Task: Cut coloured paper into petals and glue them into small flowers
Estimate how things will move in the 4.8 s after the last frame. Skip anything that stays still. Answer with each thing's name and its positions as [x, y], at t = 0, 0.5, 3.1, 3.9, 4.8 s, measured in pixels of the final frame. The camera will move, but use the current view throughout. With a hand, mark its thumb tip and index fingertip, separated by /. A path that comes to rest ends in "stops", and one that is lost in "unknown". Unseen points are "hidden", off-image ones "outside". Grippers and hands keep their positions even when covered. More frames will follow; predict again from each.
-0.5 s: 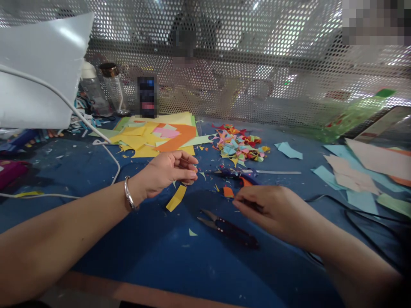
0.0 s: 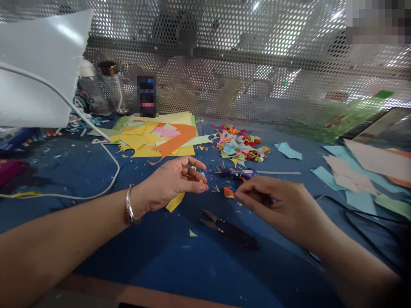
thin blue stick: hidden [221, 206] [224, 199] [232, 184] [261, 183]
small yellow paper piece: [203, 181] [203, 182] hidden [219, 188] [212, 188]
right hand: [239, 194]/[240, 202] [231, 211]/[232, 213] [226, 207]/[226, 213] [227, 196]/[224, 199] [236, 190]/[234, 199]

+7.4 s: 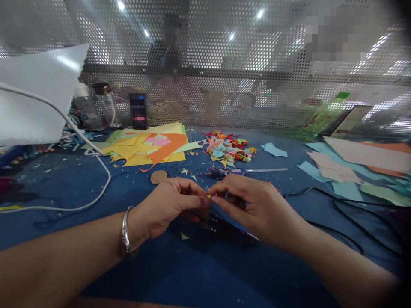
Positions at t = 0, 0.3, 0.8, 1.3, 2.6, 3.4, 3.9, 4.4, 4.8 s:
small yellow paper piece: [209, 197] [209, 198] [209, 194] [208, 191] [213, 207] stops
orange and green folded paper flower: hidden hidden hidden hidden [219, 191] [207, 187] stops
left hand: [219, 201]/[207, 202] [219, 202]/[206, 204] [214, 197]/[206, 200] [213, 195]/[206, 188] [202, 183]/[201, 184] [208, 190]/[209, 180] [213, 202]/[208, 192] [202, 196]/[202, 178] [202, 193]/[200, 177]
right hand: [216, 198]/[208, 199] [216, 200]/[209, 201] [218, 198]/[211, 200] [218, 194]/[212, 196] [226, 191]/[218, 193] [219, 192]/[208, 194] [213, 196]/[203, 196] [213, 191]/[206, 184] [212, 193]/[206, 185]

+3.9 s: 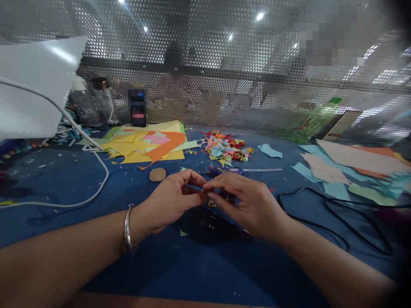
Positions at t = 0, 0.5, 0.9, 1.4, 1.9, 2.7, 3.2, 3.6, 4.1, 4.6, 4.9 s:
left hand: [213, 199]/[208, 189] [202, 194]/[202, 176] [203, 191]/[201, 175] [207, 190]/[201, 177] [208, 191]/[202, 179] [211, 194]/[205, 182] [211, 197]/[205, 183] [213, 195]/[205, 182] [214, 199]/[204, 178] [213, 199]/[201, 176] [210, 196]/[201, 176]
right hand: [212, 194]/[203, 193] [213, 188]/[206, 181] [212, 191]/[206, 183] [211, 193]/[204, 184] [215, 192]/[206, 185] [220, 189]/[208, 183] stops

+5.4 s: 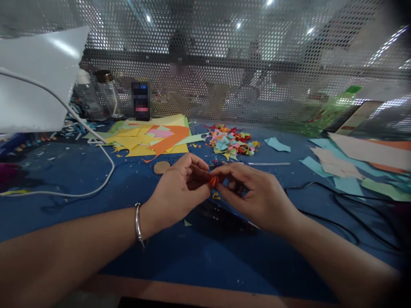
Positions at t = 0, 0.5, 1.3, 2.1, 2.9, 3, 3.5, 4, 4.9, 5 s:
orange and green folded paper flower: [214, 182] [215, 183] [212, 184] [205, 196] [203, 209] [205, 206] [206, 200] [200, 219] [208, 198] [209, 197]
left hand: [213, 188]/[207, 173] [209, 188]/[209, 189] [206, 185]/[205, 187] [207, 186]/[207, 174] [206, 200]/[209, 185] [208, 195]/[207, 185] [205, 196]/[205, 188] [206, 221]/[203, 205] [208, 196]/[208, 179] [209, 195]/[208, 178]
right hand: [222, 185]/[211, 177] [221, 186]/[212, 179] [221, 188]/[214, 189] [215, 196]/[207, 197] [214, 208]/[205, 208] [215, 205]/[207, 205] [216, 200]/[207, 201] [211, 220]/[200, 220] [216, 203]/[210, 199] [215, 201]/[211, 200]

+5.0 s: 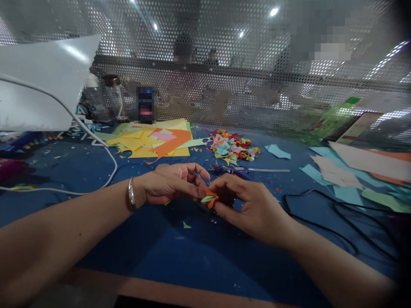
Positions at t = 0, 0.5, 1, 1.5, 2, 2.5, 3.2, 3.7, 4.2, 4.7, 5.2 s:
orange and green folded paper flower: [209, 199] [214, 189] [215, 187] [216, 187] [215, 187] [215, 190] [213, 190] stops
left hand: [209, 197]/[209, 181] [209, 186]/[204, 184] [203, 189]/[210, 191] [204, 187]/[211, 188] [205, 192]/[208, 189] [207, 189]/[207, 187] [204, 192]/[208, 193] [203, 196]/[204, 196] [205, 190]/[206, 188] [202, 196]/[203, 195] [201, 192]/[200, 192]
right hand: [215, 204]/[211, 202] [220, 198]/[214, 195] [219, 194]/[214, 190] [219, 193]/[215, 190] [219, 193]/[215, 190] [219, 193]/[215, 192] [217, 194]/[215, 194] [215, 196]/[214, 199] [217, 192]/[211, 191] [215, 193]/[208, 196] [217, 193]/[208, 196]

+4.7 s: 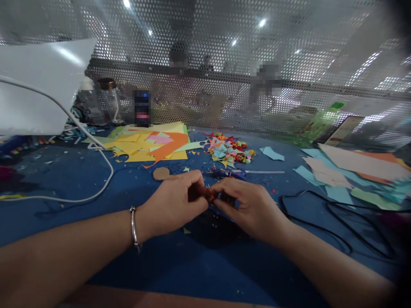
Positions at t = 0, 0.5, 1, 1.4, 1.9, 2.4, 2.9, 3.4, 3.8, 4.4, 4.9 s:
left hand: [202, 200]/[203, 199] [201, 196]/[200, 196] [201, 199]/[206, 199] [199, 201]/[199, 201] [200, 201]/[204, 201] [202, 201]/[201, 203] [202, 195]/[203, 197] [204, 193]/[206, 196] [205, 196]/[208, 199] [204, 197]/[203, 199] [209, 195]/[208, 198]
right hand: [215, 197]/[208, 200] [217, 196]/[208, 200] [216, 197]/[212, 202] [214, 199]/[212, 207] [217, 200]/[218, 210] [219, 200]/[224, 215] [218, 196]/[214, 203] [217, 196]/[212, 199] [218, 198]/[215, 206] [218, 197]/[211, 202] [220, 197]/[213, 201]

